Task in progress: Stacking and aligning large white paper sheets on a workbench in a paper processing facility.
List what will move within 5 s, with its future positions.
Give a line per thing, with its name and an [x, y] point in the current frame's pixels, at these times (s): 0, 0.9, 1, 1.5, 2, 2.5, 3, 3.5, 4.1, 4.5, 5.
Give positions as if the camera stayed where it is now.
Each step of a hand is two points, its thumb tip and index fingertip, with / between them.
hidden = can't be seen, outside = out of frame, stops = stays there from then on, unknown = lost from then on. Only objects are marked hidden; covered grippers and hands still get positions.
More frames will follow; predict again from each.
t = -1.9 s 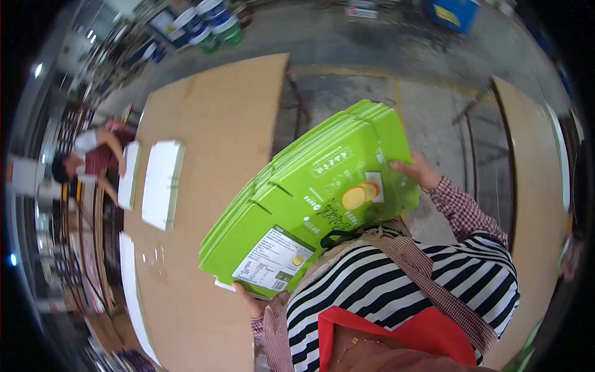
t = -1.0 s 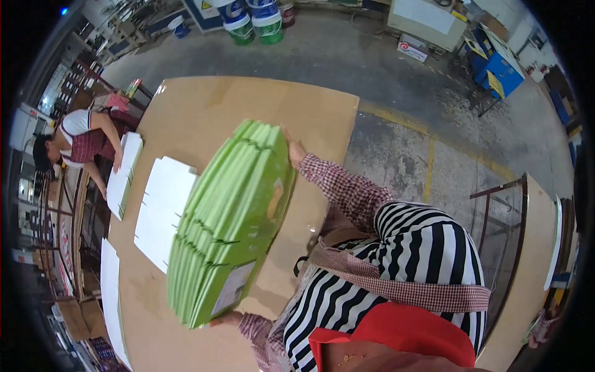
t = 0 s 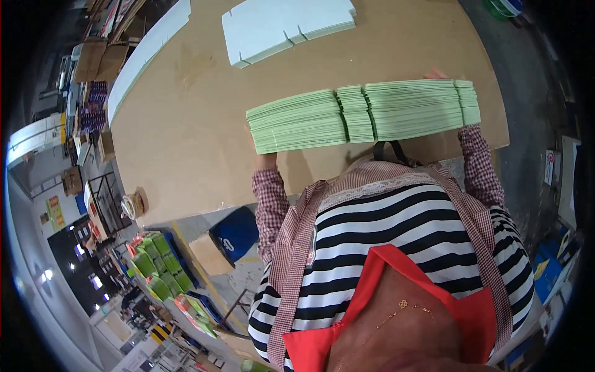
stack of green-and-white carton sheets: [363, 115] [373, 155] [372, 153] [366, 142] [356, 80] [376, 113] [369, 92] [374, 99] [403, 99] [443, 130] [461, 122]
left hand: [255, 125]/[263, 113] [288, 132]/[305, 142] [291, 135]/[306, 144] [291, 133]/[304, 136] [268, 135]/[266, 125] [284, 142]/[270, 115] [285, 141]/[274, 123] [287, 147]/[276, 125] [291, 111]/[301, 102] [382, 105]/[383, 110] [412, 104]/[410, 112]
right hand: [470, 89]/[458, 80] [454, 113]/[443, 123] [452, 113]/[442, 125] [449, 109]/[438, 114] [459, 95]/[459, 70] [469, 87]/[456, 75] [458, 107]/[456, 86] [452, 110]/[457, 91] [468, 80]/[463, 62] [492, 108]/[491, 106] [506, 101]/[517, 102]

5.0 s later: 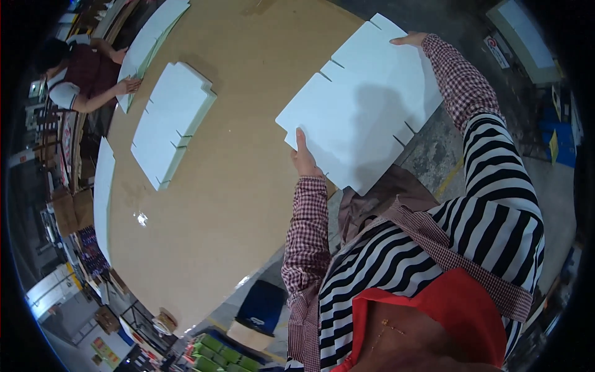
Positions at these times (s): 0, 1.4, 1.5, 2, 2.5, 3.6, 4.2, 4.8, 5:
stack of green-and-white carton sheets: [363, 104] [377, 105] [377, 105] [375, 107] [371, 102] [382, 98] [372, 110] stops
left hand: [299, 134]/[307, 137] [313, 135]/[306, 164] [313, 130]/[295, 155] [435, 129]/[427, 136] [428, 101]/[421, 108] [450, 103]/[436, 101] [439, 110]/[428, 104] [439, 108]/[428, 108] [440, 97]/[431, 109]
right hand: [391, 45]/[406, 34] [407, 53]/[399, 52] [406, 54]/[398, 53] [379, 12]/[375, 27] [367, 39]/[363, 45] [364, 34]/[353, 40] [357, 40]/[346, 46] [359, 38]/[353, 42] [365, 42]/[354, 49]

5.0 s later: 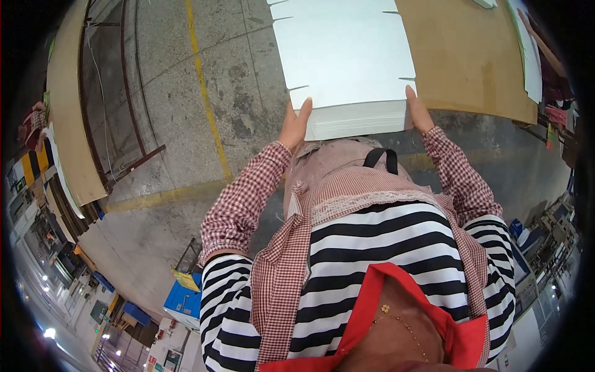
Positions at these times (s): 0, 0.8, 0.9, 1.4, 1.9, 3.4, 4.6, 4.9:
stack of green-and-white carton sheets: [340, 33] [340, 27] [342, 31] [338, 24] [338, 14] [343, 33] [340, 20] [338, 18]
left hand: [310, 100]/[300, 97] [301, 88]/[291, 89] [301, 87]/[293, 89] [295, 79]/[296, 85] [294, 77]/[295, 88] [295, 63]/[295, 76] [295, 65]/[301, 79] [298, 69]/[299, 81]
right hand: [406, 88]/[402, 87] [408, 82]/[408, 80] [411, 82]/[412, 81] [411, 75]/[412, 77] [409, 71]/[410, 72] [403, 53]/[406, 54] [401, 51]/[405, 53] [398, 50]/[397, 49]

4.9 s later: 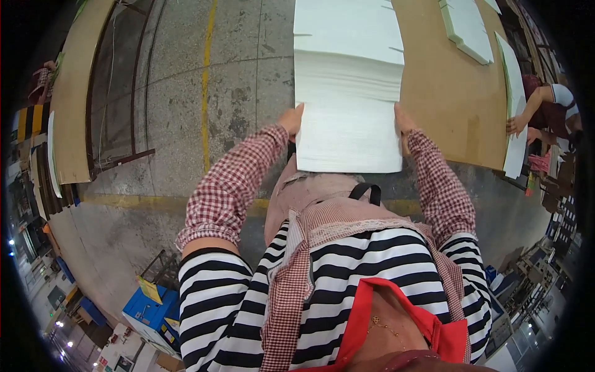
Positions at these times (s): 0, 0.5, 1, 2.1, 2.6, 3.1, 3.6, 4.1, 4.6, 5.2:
stack of green-and-white carton sheets: [349, 63] [349, 60] [349, 56] [346, 57] [347, 55] [347, 56] [346, 51] [347, 59] [345, 53] [345, 48]
left hand: [304, 104]/[301, 115] [303, 101]/[302, 117] [303, 97]/[307, 115] [302, 104]/[306, 119] [299, 94]/[307, 113] [298, 90]/[305, 113] [298, 83]/[305, 101] [301, 93]/[307, 109] stops
right hand: [395, 100]/[395, 99] [395, 98]/[390, 108] [394, 96]/[389, 107] [394, 102]/[390, 116] [396, 94]/[392, 105] [396, 93]/[389, 113] [400, 83]/[392, 95] [394, 95]/[387, 104] [388, 101]/[382, 106] [389, 100]/[381, 106]

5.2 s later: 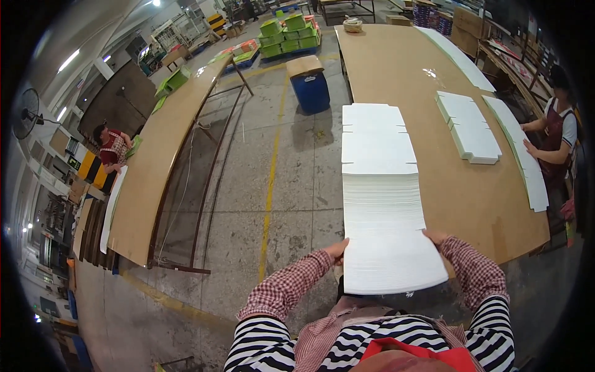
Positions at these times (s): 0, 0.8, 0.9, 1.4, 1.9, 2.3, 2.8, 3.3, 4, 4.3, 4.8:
stack of green-and-white carton sheets: [382, 193] [382, 195] [381, 193] [380, 196] [379, 195] [380, 197] [381, 196] [378, 195] [377, 196] [377, 196] [382, 212]
left hand: [348, 238]/[355, 253] [349, 242]/[356, 255] [348, 239]/[358, 250] [348, 241]/[356, 252] [349, 241]/[353, 247] [350, 243]/[351, 253] [349, 242]/[351, 252] [347, 239]/[352, 251] [346, 247]/[348, 258] stops
right hand: [422, 230]/[417, 237] [420, 233]/[415, 242] [421, 231]/[417, 239] [421, 232]/[417, 239] [418, 235]/[419, 242] [418, 238]/[416, 246] [418, 236]/[417, 244] [418, 235]/[414, 242] [416, 244]/[417, 250] [416, 240]/[413, 247] [416, 236]/[419, 236]

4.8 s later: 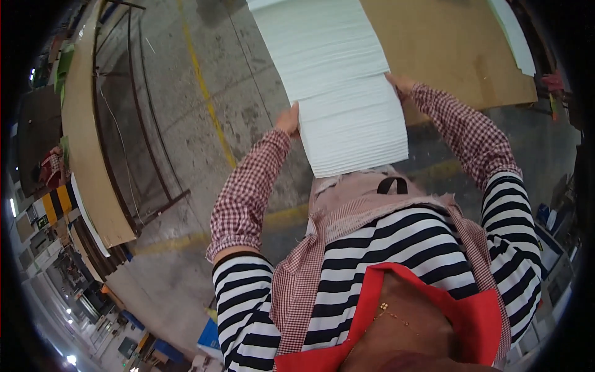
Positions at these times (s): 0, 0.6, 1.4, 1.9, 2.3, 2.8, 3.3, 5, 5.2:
stack of green-and-white carton sheets: [330, 51] [331, 59] [339, 77] [337, 72] [331, 58] [324, 39] [331, 57] [339, 83] [336, 78]
left hand: [297, 102]/[303, 118] [294, 97]/[305, 111] [301, 143]/[314, 144] [298, 117]/[304, 121] [295, 113]/[301, 115] [292, 103]/[297, 109] [294, 99]/[298, 115] [305, 145]/[314, 152] [304, 145]/[311, 150]
right hand: [383, 72]/[385, 71] [386, 68]/[386, 81] [408, 108]/[407, 114] [405, 83]/[400, 91] [398, 84]/[400, 87] [395, 71]/[388, 77] [388, 73]/[389, 78] [401, 126]/[401, 132] [400, 124]/[395, 132]

